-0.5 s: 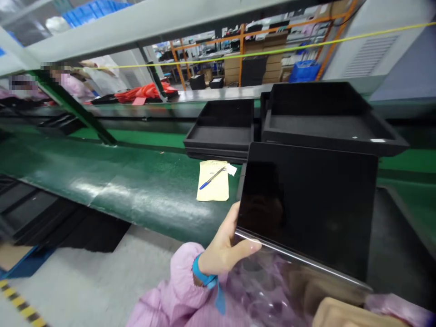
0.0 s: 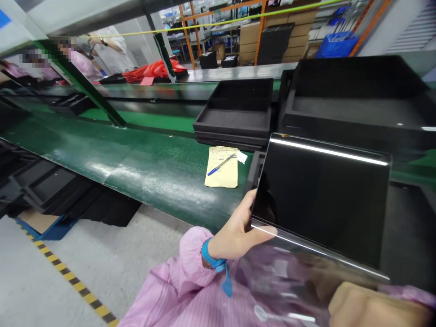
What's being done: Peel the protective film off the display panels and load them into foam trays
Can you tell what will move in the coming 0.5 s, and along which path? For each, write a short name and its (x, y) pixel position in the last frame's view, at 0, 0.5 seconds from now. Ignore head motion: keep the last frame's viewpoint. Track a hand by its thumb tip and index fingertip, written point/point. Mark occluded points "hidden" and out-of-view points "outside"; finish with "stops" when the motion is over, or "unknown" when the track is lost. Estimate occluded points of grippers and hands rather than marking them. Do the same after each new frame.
black display panel with clear film: (322, 202) (332, 235)
left hand: (279, 229)/(273, 188) (295, 207)/(290, 184)

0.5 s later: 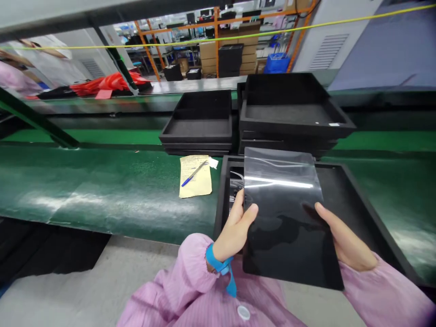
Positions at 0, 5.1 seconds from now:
right hand: (306, 205)/(291, 203) (276, 302)/(314, 305)

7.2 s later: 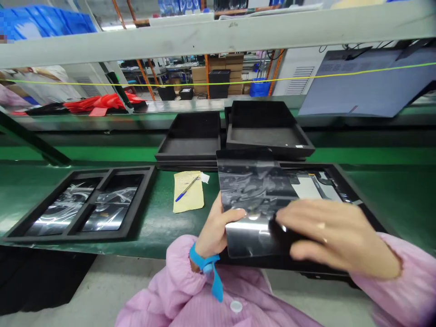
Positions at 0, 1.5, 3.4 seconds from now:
silver-backed display panel with film: (260, 204) (259, 212) (264, 194)
left hand: (246, 207)/(241, 185) (223, 223)/(214, 193) unknown
right hand: (286, 224)/(280, 214) (294, 218)/(290, 230) (280, 145)/(290, 151)

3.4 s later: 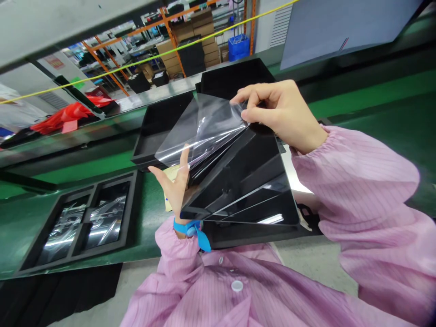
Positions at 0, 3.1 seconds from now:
silver-backed display panel with film: (238, 177) (198, 179)
right hand: (244, 116)/(253, 121) (222, 197)/(221, 196)

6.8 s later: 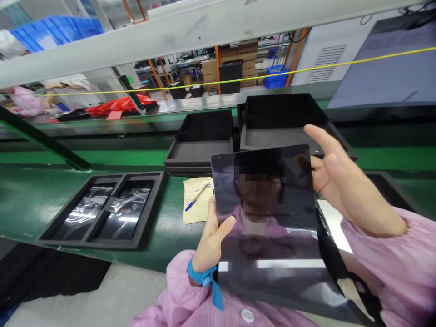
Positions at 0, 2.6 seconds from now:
silver-backed display panel with film: (267, 227) (129, 172)
left hand: (227, 208)/(218, 189) (127, 193)/(128, 169)
right hand: (320, 160)/(300, 138) (270, 215)/(263, 214)

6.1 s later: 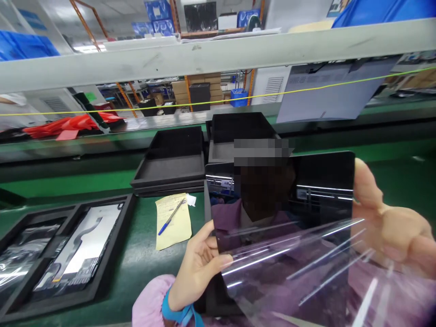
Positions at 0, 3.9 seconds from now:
right hand: (414, 235)/(371, 245) (278, 191)/(272, 184)

